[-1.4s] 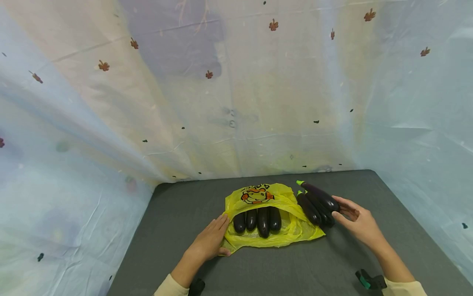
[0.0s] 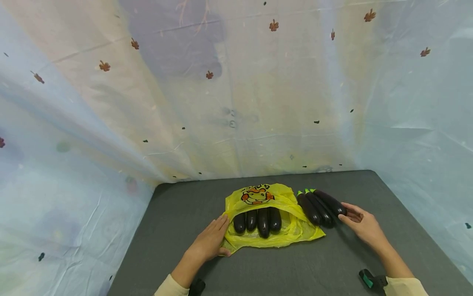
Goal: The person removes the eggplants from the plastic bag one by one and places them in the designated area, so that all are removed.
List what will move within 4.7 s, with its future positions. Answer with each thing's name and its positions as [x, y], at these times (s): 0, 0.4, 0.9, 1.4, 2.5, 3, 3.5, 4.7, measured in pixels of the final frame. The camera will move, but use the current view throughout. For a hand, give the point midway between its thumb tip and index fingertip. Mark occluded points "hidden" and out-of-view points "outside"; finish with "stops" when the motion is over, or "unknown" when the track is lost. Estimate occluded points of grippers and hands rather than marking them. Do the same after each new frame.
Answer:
right hand: [339, 212] [337, 213] [338, 215] [338, 216] [328, 210] [314, 214] [301, 219] [282, 220]

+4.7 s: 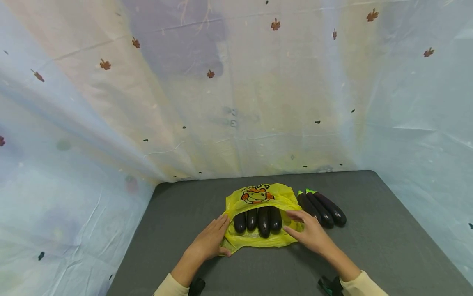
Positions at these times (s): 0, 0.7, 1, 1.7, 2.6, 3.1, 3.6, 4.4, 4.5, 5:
dark purple eggplant with green stem: [275, 219] [275, 219] [275, 219] [276, 218] [278, 219] [281, 220] [285, 221] [291, 223] [292, 223] [295, 224]
right hand: [282, 221] [277, 221] [275, 221] [273, 221] [276, 222] [281, 225] [286, 225] [297, 228] [298, 228] [303, 230]

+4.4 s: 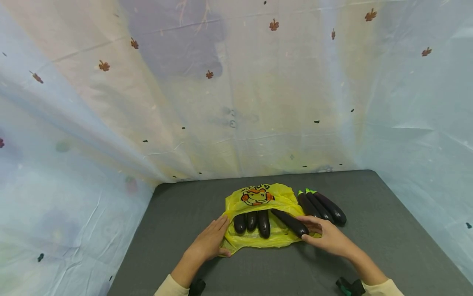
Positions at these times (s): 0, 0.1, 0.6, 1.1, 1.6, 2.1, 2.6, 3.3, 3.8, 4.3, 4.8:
dark purple eggplant with green stem: [290, 223] [291, 223] [295, 225] [299, 222] [306, 214] [313, 207] [318, 202] [325, 199] [334, 196] [340, 197] [340, 200]
right hand: [297, 228] [298, 228] [303, 230] [310, 227] [317, 220] [322, 214] [327, 211] [334, 207] [342, 205] [346, 206] [346, 207]

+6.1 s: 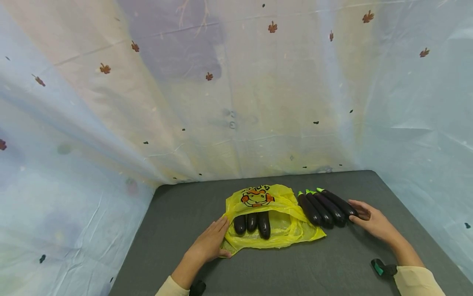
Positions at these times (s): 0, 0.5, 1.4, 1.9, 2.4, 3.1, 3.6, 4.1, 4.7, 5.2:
right hand: [347, 211] [349, 208] [343, 204] [327, 206] [315, 209] [299, 215] [289, 219] [277, 223] [268, 225] [264, 226]

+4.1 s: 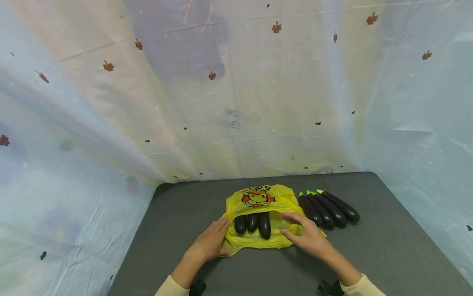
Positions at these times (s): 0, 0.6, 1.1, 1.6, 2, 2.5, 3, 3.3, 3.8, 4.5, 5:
dark purple eggplant with dull stem: [265, 224] [265, 224] [265, 224] [265, 224] [264, 224] [265, 224] [265, 224] [266, 224] [268, 223] [274, 222] [280, 221]
right hand: [277, 223] [269, 225] [265, 226] [263, 227] [263, 228] [263, 228] [263, 227] [265, 227] [269, 227] [275, 225] [282, 226]

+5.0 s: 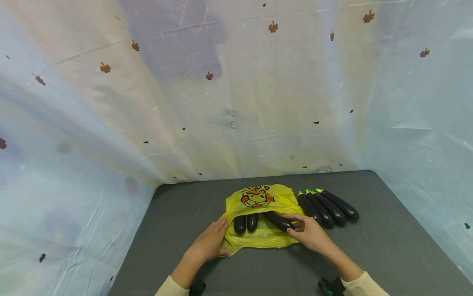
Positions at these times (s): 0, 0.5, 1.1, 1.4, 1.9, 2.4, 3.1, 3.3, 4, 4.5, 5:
dark purple eggplant with dull stem: [279, 221] [284, 222] [291, 225] [295, 226] [302, 222] [314, 215] [334, 198] [338, 197] [347, 193] stops
right hand: [282, 225] [292, 225] [304, 225] [311, 226] [320, 223] [335, 217] [352, 205] [355, 204] [361, 201] stops

